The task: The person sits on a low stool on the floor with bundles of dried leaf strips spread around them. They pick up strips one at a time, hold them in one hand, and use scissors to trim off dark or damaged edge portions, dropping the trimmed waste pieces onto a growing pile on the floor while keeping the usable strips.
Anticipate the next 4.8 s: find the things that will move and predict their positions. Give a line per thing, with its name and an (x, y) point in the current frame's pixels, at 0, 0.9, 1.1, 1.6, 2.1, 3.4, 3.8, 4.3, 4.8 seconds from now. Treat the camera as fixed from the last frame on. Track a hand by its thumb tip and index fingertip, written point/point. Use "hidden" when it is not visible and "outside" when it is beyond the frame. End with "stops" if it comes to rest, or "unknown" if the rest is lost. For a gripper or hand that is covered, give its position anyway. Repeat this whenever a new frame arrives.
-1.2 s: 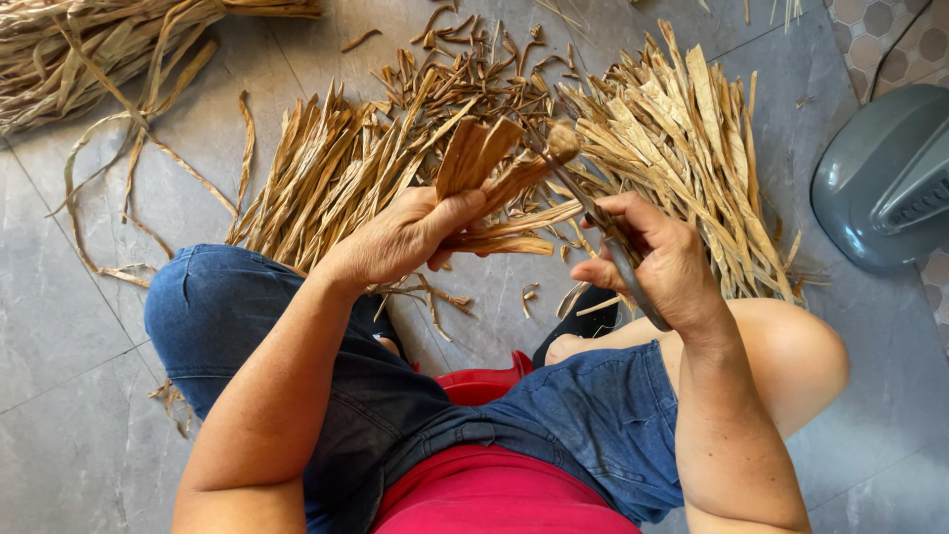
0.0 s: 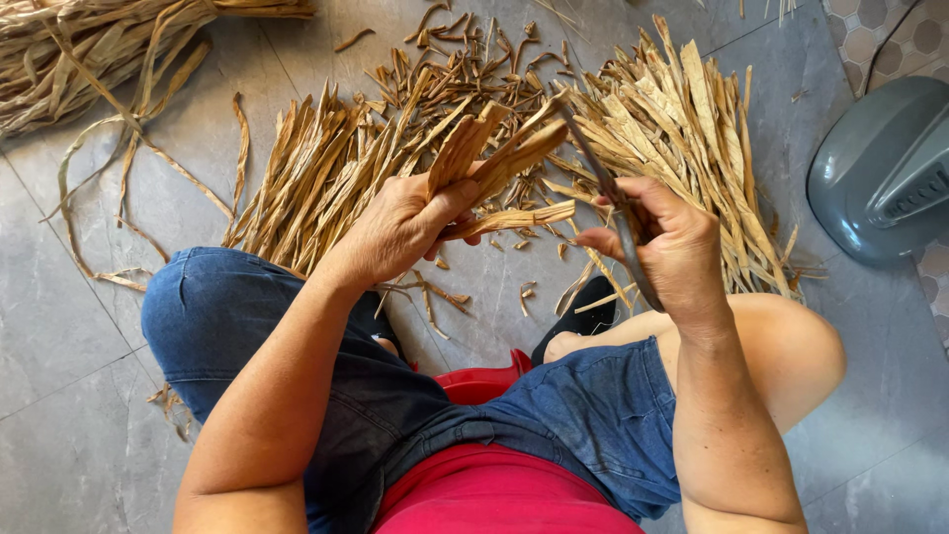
metal scissors: (614, 205) (607, 215) (607, 211) (657, 167) (633, 142) (760, 144) (602, 197) (717, 141) (548, 232)
bunch of dried leaf strips: (474, 181) (484, 201) (483, 198) (485, 198) (516, 180) (563, 170) (372, 126) (366, 130) (419, 102)
left hand: (468, 187)/(488, 178) (474, 212)/(490, 202) (476, 206)/(474, 225) (493, 271)/(491, 198) (531, 213)/(521, 192) (497, 151)/(543, 159) (292, 25)/(315, 12) (372, 68)/(396, 80) (445, 118)/(449, 122)
right hand: (576, 243)/(601, 192) (573, 255)/(594, 196) (574, 248)/(588, 200) (608, 197)/(621, 166) (574, 218)/(595, 143) (676, 174)/(707, 136) (565, 235)/(574, 205) (665, 162)/(693, 125) (520, 262)/(524, 206)

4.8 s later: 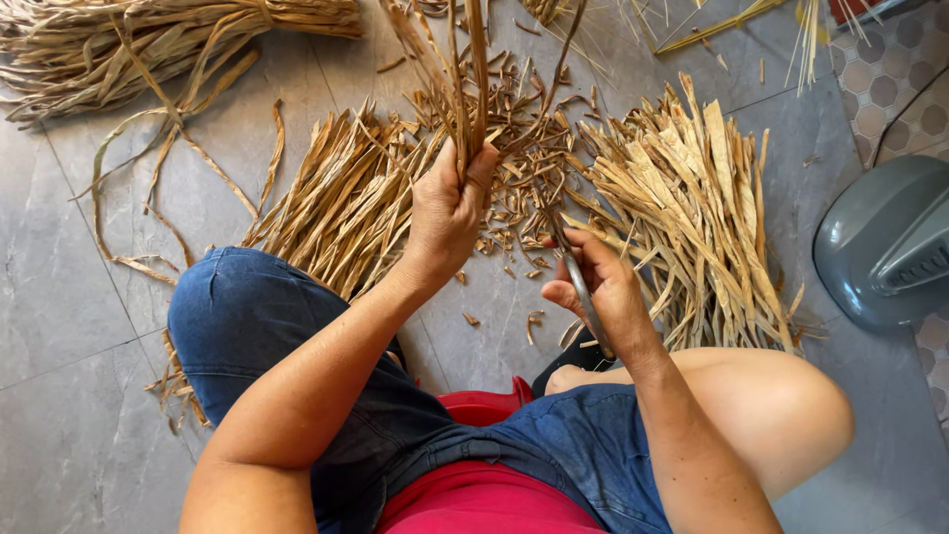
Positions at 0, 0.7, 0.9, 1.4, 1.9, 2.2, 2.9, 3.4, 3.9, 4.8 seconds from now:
metal scissors: (571, 267) (585, 255) (584, 246) (639, 233) (656, 227) (727, 213) (764, 214) (706, 238) (662, 240) (630, 276)
bunch of dried leaf strips: (466, 133) (492, 152) (495, 152) (518, 184) (531, 191) (529, 197) (522, 190) (522, 194) (530, 211) (528, 200)
left hand: (489, 151)/(491, 155) (505, 181)/(503, 166) (508, 187)/(503, 173) (503, 222)/(491, 211) (505, 232)/(497, 220) (497, 233)/(491, 220) (491, 226)/(478, 215) (502, 229)/(478, 219) (494, 238)/(490, 223) (492, 221)/(512, 185)
right hand: (540, 293)/(550, 240) (555, 283)/(571, 236) (560, 276)/(572, 242) (619, 266)/(615, 221) (630, 256)/(633, 232) (677, 237)/(712, 198) (715, 233)/(735, 215) (678, 271)/(679, 230) (624, 270)/(642, 225) (604, 293)/(604, 263)

